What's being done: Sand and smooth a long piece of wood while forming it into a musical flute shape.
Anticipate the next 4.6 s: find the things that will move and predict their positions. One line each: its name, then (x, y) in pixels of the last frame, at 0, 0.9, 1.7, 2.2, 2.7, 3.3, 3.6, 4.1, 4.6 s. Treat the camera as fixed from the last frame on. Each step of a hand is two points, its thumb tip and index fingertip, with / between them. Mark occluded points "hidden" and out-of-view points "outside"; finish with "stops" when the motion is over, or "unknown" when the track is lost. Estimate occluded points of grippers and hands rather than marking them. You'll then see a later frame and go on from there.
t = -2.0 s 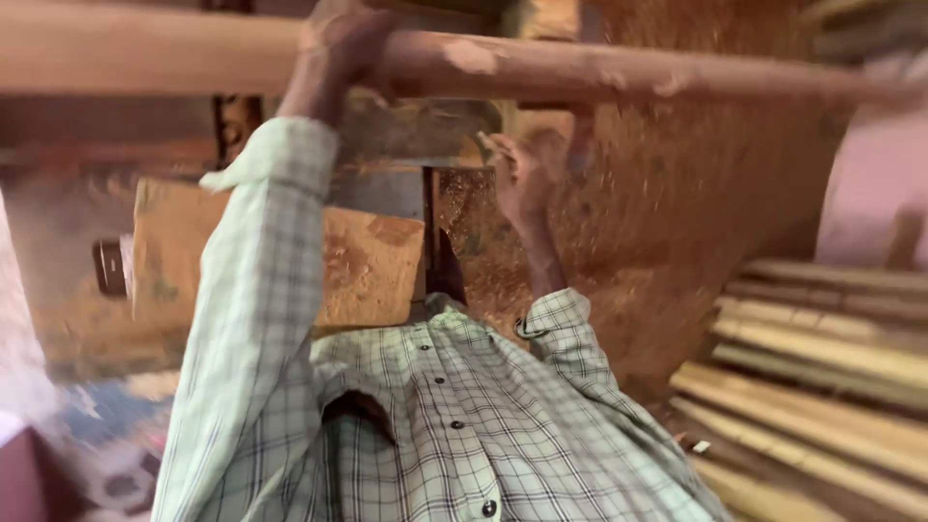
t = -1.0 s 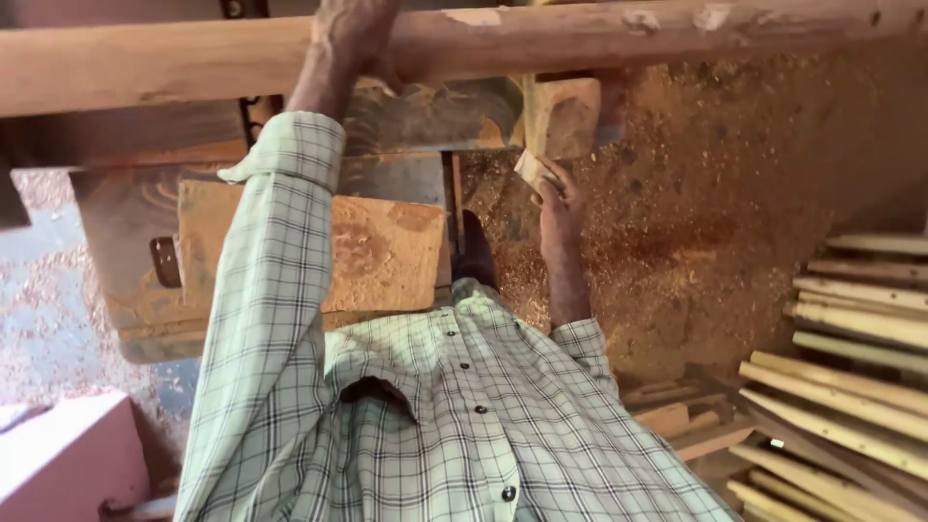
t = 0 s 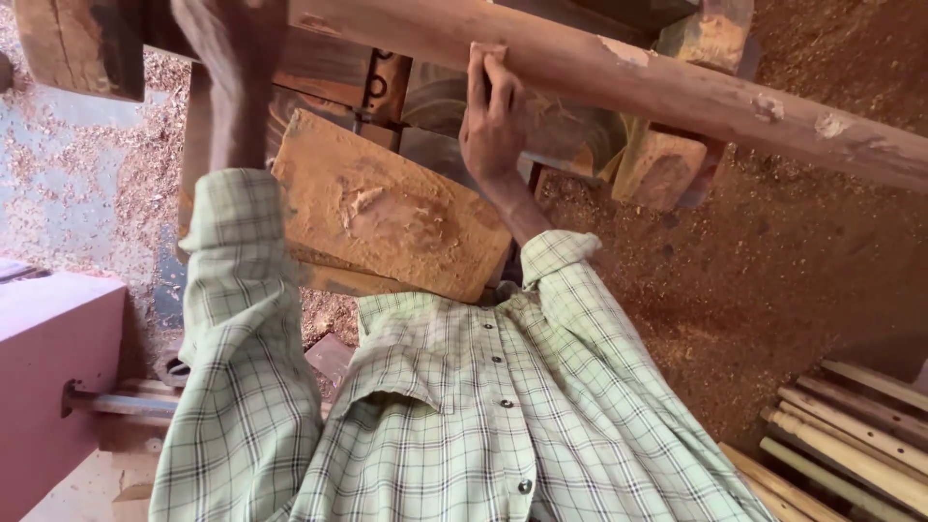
small putty scraper: (489, 55) (465, 52) (424, 39) outside (484, 40) (495, 46) (590, 95) (567, 96) (555, 75)
left hand: (274, 4)/outside (204, 172)/(198, 180) (219, 171)/(215, 181) (223, 172)/(221, 186) (225, 168)/(225, 184) (233, 174)/(228, 186) (234, 179)/(227, 188) (230, 179)/(226, 185) (233, 177)/(231, 192)
right hand: (476, 89)/(475, 55) (458, 88)/(451, 50) (426, 63)/(422, 27) outside (489, 56)/(475, 45) (506, 42)/(493, 43) (592, 96)/(585, 89) (564, 112)/(558, 93) (551, 110)/(556, 75)

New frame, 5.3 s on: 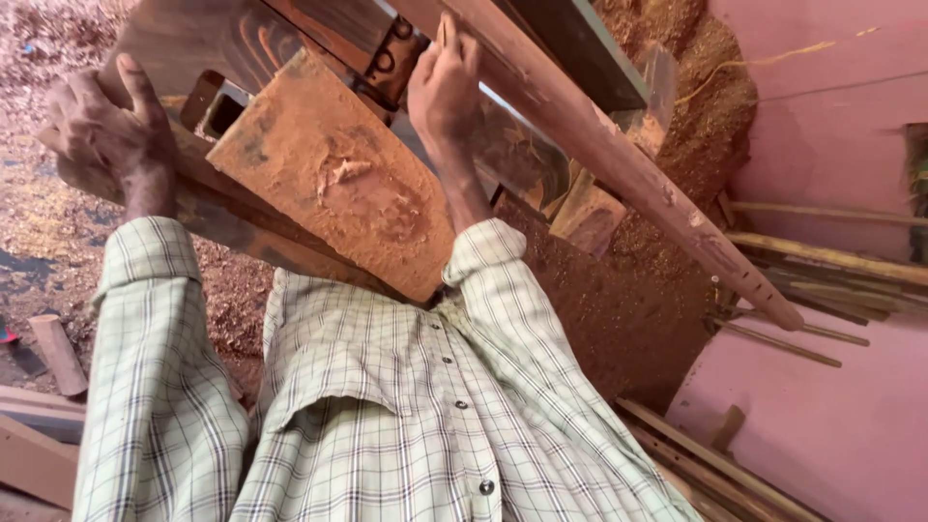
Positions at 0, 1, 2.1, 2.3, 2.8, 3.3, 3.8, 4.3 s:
small putty scraper: (447, 25) (464, 56) (684, 237) (695, 211) (700, 222) (716, 234) hidden hidden
left hand: (117, 67)/(86, 73) (145, 40)/(118, 63) (610, 29)/(615, 3) (647, 20)/outside (655, 28)/(623, 8) (637, 26)/(606, 10) (626, 22)/(582, 20) (624, 27)/(581, 27)
right hand: (435, 44)/(453, 11) (482, 64)/(467, 56) (678, 245)/(685, 239) (690, 218)/(694, 211) (684, 221)/(704, 219) (712, 233)/(724, 224) (711, 264)/(725, 260) (724, 264)/(738, 258)

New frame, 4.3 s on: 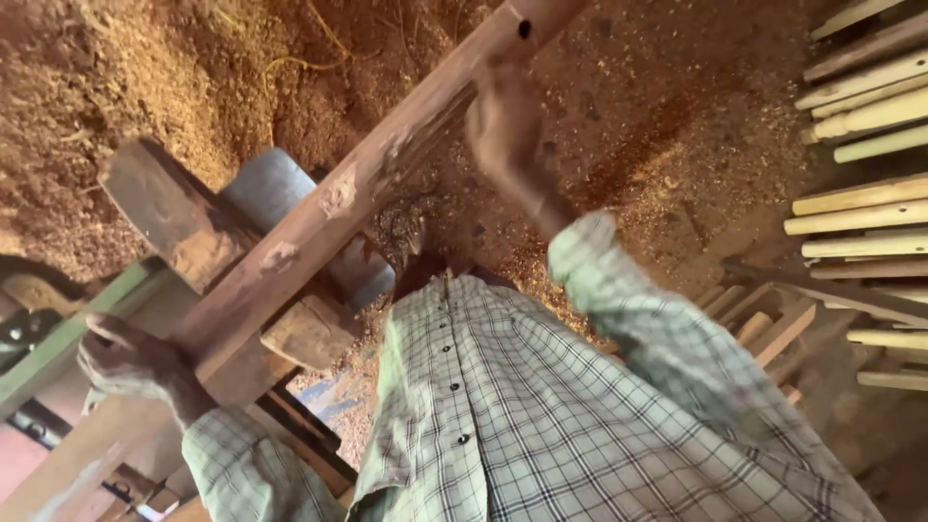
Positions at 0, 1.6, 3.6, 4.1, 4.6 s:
left hand: (90, 327)/(114, 339) (142, 341)/(165, 353) unknown
right hand: (481, 90)/(478, 59) outside outside outside (552, 5)/outside

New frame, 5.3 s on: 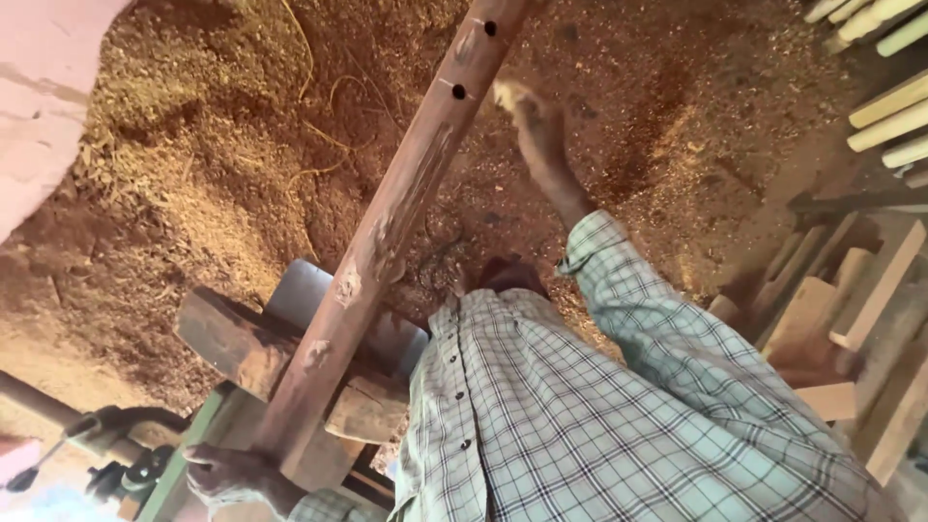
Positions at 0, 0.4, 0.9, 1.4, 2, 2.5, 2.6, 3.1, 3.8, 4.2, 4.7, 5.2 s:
small putty scraper: (506, 94) (446, 140) (216, 447) outside outside outside outside outside outside outside outside outside
left hand: (166, 448)/(190, 446) (218, 423)/(220, 420) outside outside outside outside outside outside outside outside outside outside
right hand: (512, 96)/(502, 88) (448, 143)/(439, 132) (223, 443)/(193, 440) outside outside outside outside outside unknown

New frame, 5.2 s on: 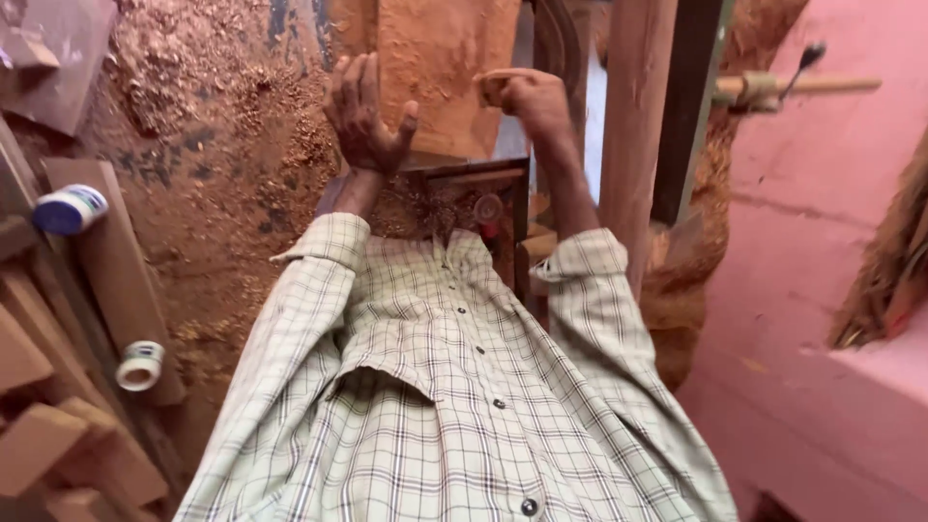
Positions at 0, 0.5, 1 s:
small putty scraper: (490, 87) (706, 211) (657, 371)
left hand: (412, 100)/(371, 52) (480, 132)/(459, 83) (619, 241)/(607, 204)
right hand: (511, 91)/(492, 86) (716, 232)/(715, 217) (658, 380)/(658, 368)

